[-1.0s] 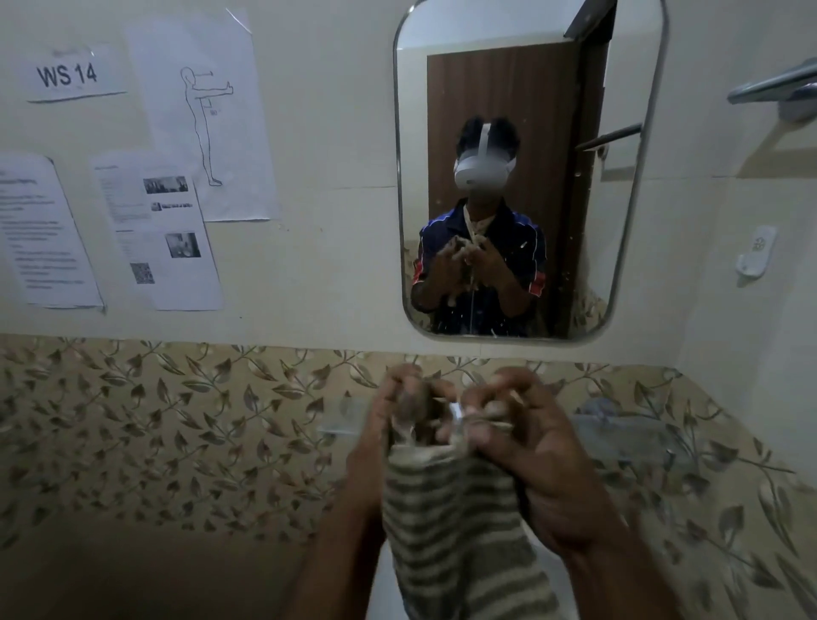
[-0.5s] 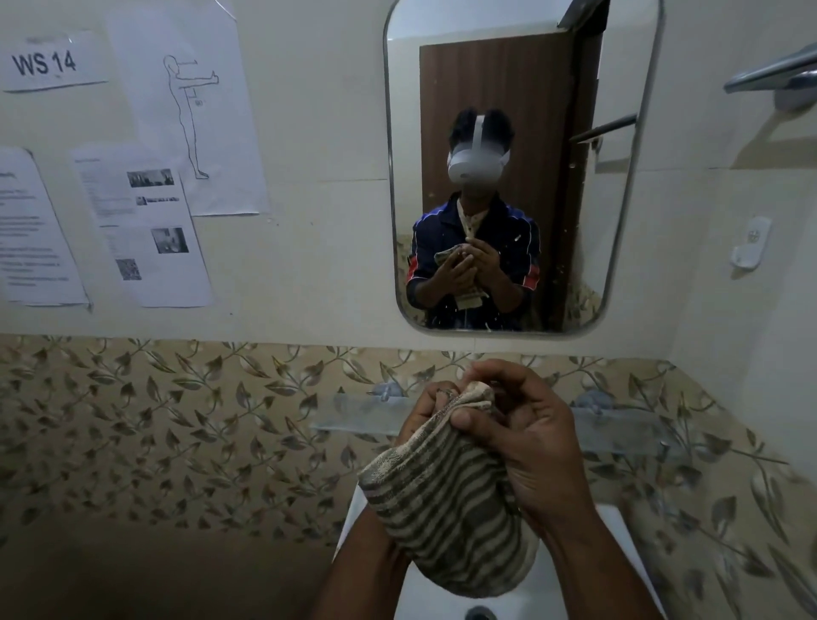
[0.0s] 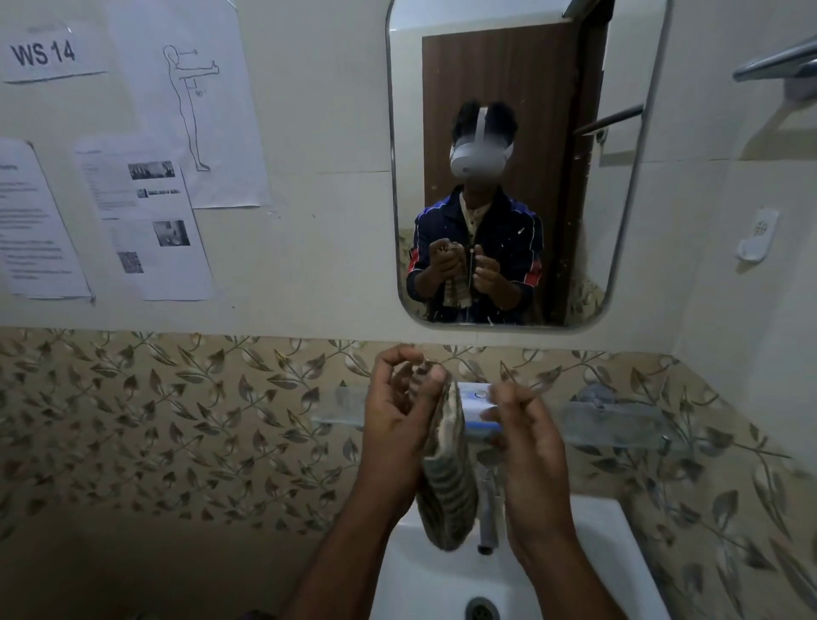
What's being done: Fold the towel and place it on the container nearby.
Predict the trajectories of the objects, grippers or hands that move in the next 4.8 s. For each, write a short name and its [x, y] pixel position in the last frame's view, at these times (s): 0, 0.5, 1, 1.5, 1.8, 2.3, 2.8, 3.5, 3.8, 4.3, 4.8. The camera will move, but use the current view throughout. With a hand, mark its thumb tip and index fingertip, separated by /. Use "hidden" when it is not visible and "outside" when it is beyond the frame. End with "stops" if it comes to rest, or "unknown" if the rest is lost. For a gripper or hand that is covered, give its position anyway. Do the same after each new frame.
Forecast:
checked beige and dark towel: [447, 467] [427, 479] [424, 516] [424, 441] [416, 479] [374, 490] outside outside outside outside outside
left hand: [438, 371]/[426, 356] [412, 384]/[389, 350] [422, 415]/[412, 424] [360, 387]/[367, 382] [371, 426]/[392, 447] [306, 455]/[322, 455] outside outside outside outside outside
right hand: [495, 395]/[481, 395] [464, 403]/[444, 398] [424, 461]/[431, 384] [474, 404]/[464, 399] [455, 430]/[445, 416] [409, 434]/[397, 448] [256, 618]/[264, 608] outside outside outside outside

